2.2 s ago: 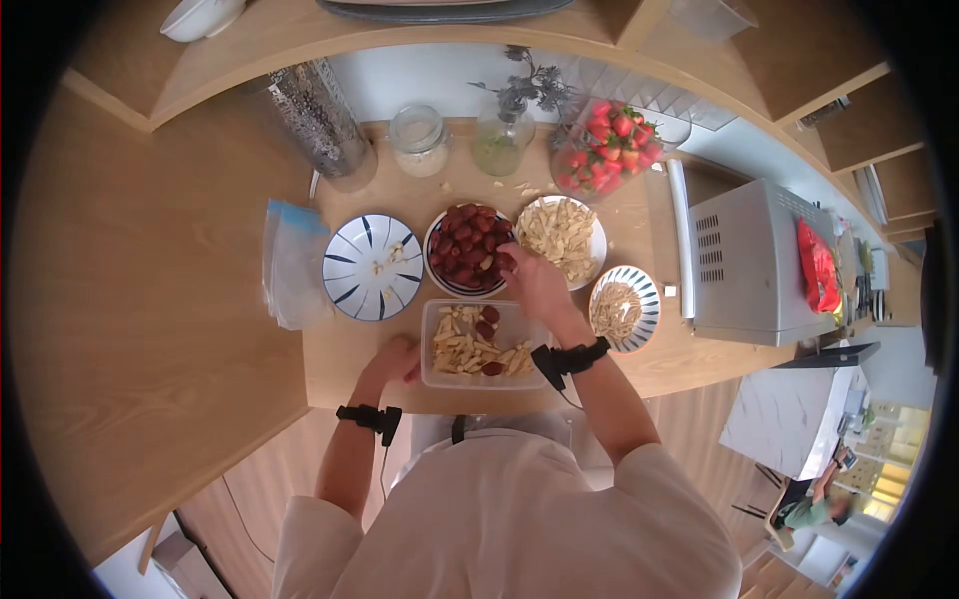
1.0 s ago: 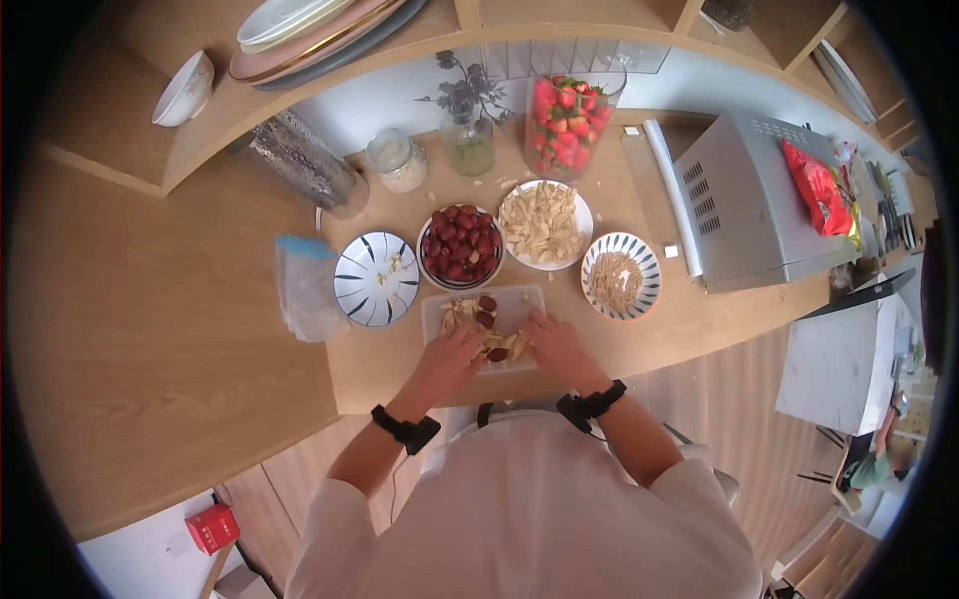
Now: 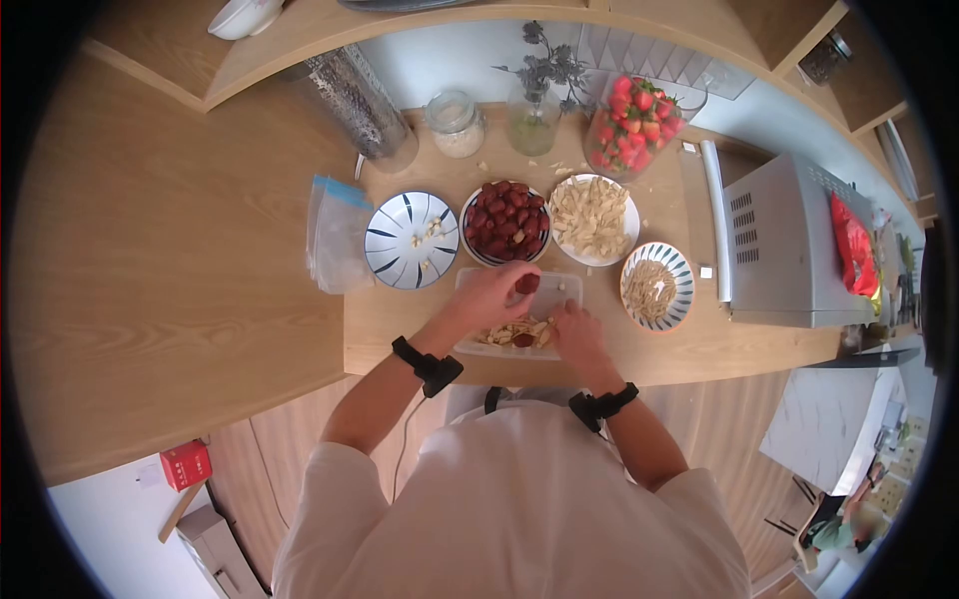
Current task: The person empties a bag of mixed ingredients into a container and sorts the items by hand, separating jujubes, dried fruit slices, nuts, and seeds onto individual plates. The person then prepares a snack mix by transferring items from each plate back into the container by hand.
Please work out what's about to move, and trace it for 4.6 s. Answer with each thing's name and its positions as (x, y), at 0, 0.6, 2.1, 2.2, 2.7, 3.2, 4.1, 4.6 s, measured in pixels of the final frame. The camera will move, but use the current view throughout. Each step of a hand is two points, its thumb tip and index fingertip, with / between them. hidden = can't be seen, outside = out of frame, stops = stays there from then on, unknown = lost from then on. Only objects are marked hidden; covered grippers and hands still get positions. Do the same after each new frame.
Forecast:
dark red jujube: (522, 286) (522, 286) (525, 286) (526, 287) (525, 305) (507, 254) hidden hidden
left hand: (531, 302)/(537, 275) (481, 242)/(465, 217) (518, 307)/(525, 295) (517, 305)/(525, 294) (527, 312)/(534, 299) (509, 259)/(517, 248) (511, 252)/(496, 228) (503, 258)/(500, 250)

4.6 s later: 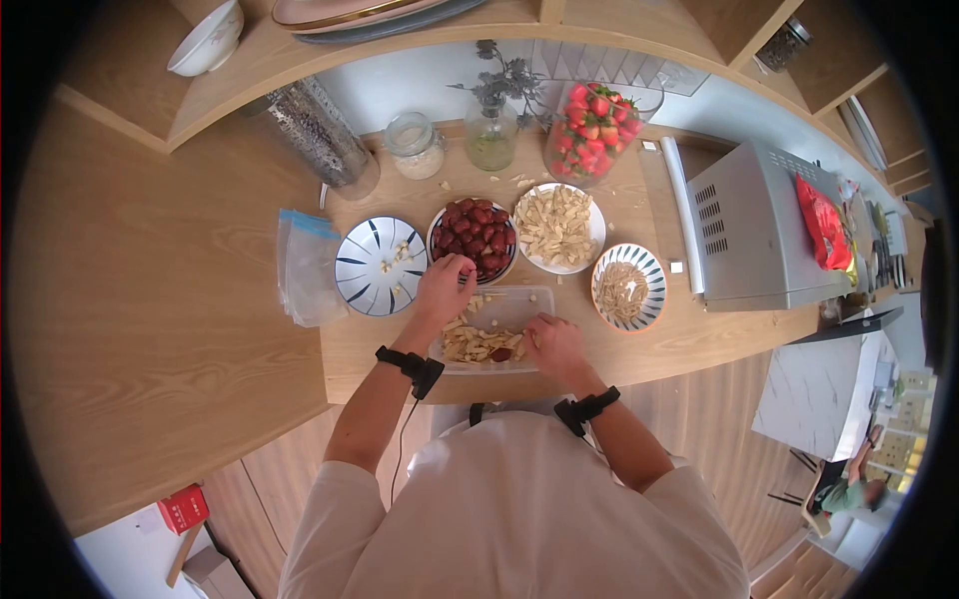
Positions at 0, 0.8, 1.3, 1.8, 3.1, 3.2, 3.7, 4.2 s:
dark red jujube: (501, 355) (501, 355) (504, 353) (484, 332) hidden hidden hidden hidden
left hand: (472, 276)/(469, 269) (435, 316)/(434, 330) (435, 324)/(427, 357) (439, 324)/(430, 356) (441, 333)/(430, 359) (441, 332)/(432, 358) (434, 324)/(428, 355) (442, 327)/(431, 356)
right hand: (530, 333)/(534, 333) (543, 332)/(545, 328) (511, 354)/(510, 350) (490, 341)/(489, 331) (491, 244)/(501, 230) (516, 252)/(527, 243) (540, 308)/(555, 312) (557, 308)/(567, 311)

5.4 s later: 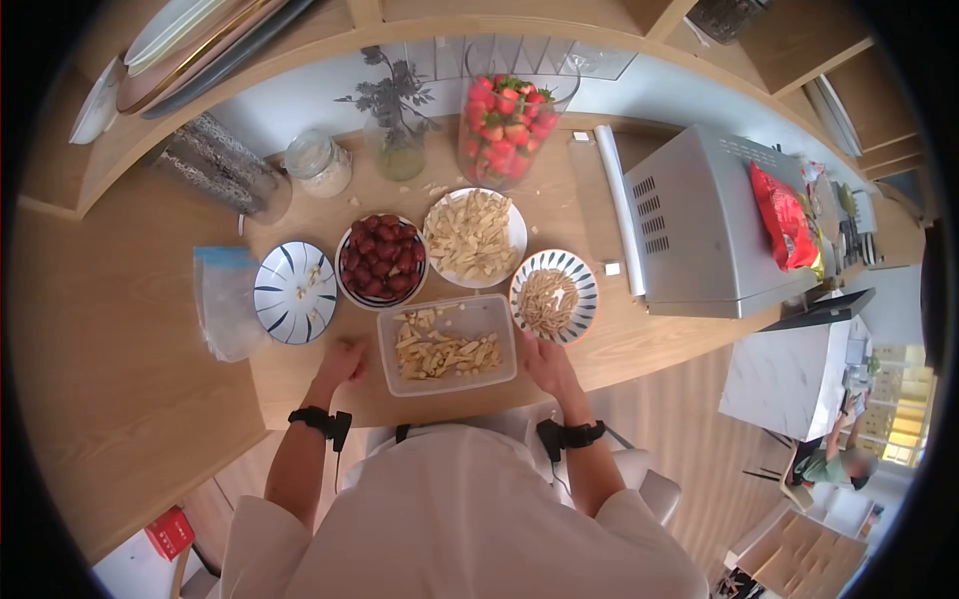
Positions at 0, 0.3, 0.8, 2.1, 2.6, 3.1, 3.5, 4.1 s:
pinch of pale dried slices: hidden hidden hidden hidden (427, 339) (453, 300) (507, 232) (495, 222)
right hand: (525, 334)/(530, 356) (530, 335)/(532, 353) (488, 333)/(496, 329) (442, 337)/(443, 331) (432, 338)/(435, 334) (438, 314)/(434, 306) (502, 235)/(503, 230) (491, 229)/(494, 219)

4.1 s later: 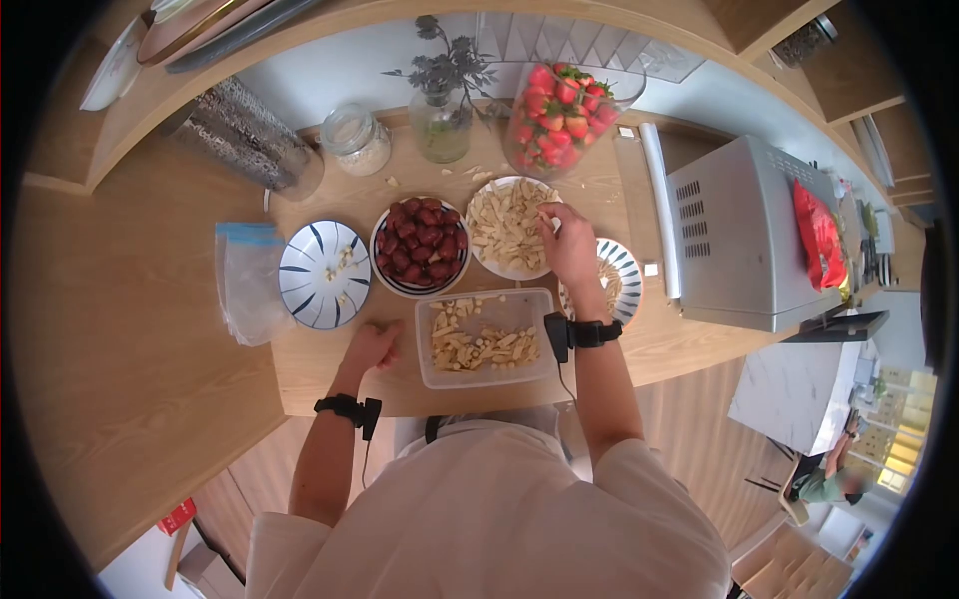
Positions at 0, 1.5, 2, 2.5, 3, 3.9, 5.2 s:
pinch of pale dried slices: hidden hidden (472, 317) (477, 311) (489, 302) (535, 215) hidden
right hand: (541, 221)/(544, 211) (456, 341)/(451, 332) (470, 320)/(475, 316) (476, 317)/(485, 322) (486, 303)/(490, 312) (536, 226)/(532, 211) (470, 332)/(472, 328)

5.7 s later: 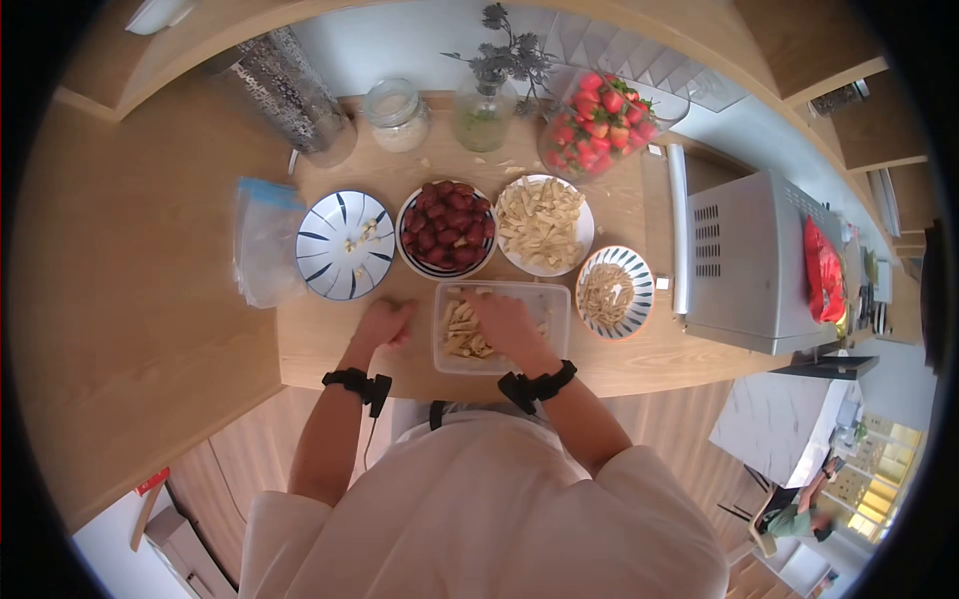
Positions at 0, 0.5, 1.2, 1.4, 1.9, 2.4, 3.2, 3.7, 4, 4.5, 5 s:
pinch of pale dried slices: hidden hidden (502, 310) (510, 303) (599, 237) (561, 212) hidden hidden hidden hidden hidden
right hand: (481, 317)/(467, 294) (475, 318)/(474, 312) (509, 324)/(511, 320) (517, 312)/(522, 309) (597, 239)/(594, 247) (560, 216)/(567, 222) (557, 257)/(559, 242) (485, 336)/(478, 320) (479, 339)/(477, 330) (481, 335)/(483, 326) (466, 329)/(473, 323)

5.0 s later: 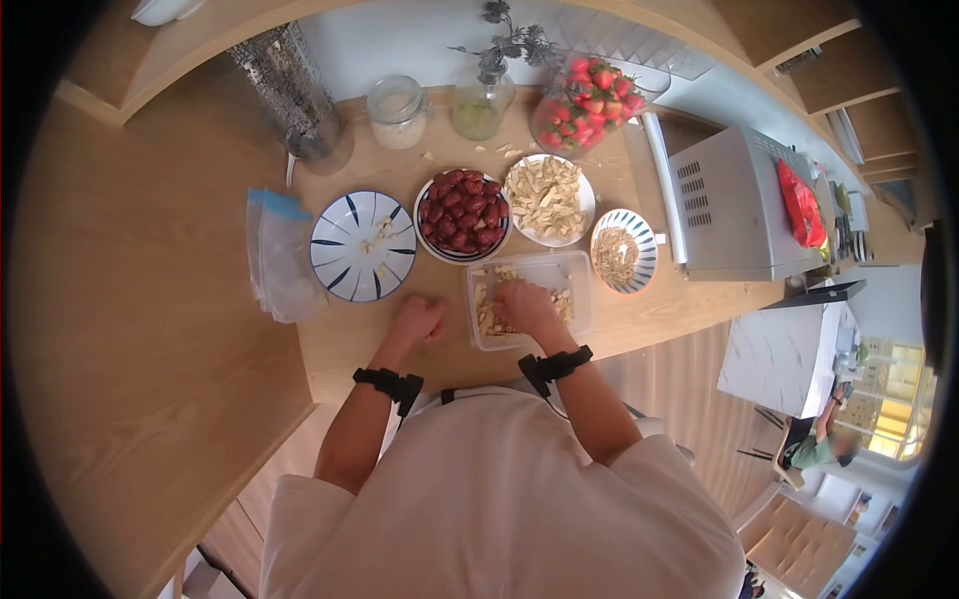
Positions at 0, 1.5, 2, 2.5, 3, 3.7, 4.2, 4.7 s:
pinch of pale dried slices: (498, 304) (571, 184) hidden hidden hidden hidden hidden hidden
left hand: (445, 302)/(436, 331) (446, 294)/(434, 327) (440, 300)/(438, 323) (511, 310)/(507, 301) (493, 316)/(489, 315) (529, 325)/(520, 312) (523, 320)/(521, 309) (533, 313)/(527, 299)
right hand: (497, 308)/(502, 302) (571, 193)/(571, 180) (581, 293)/(582, 288) (565, 302)/(566, 297) stops

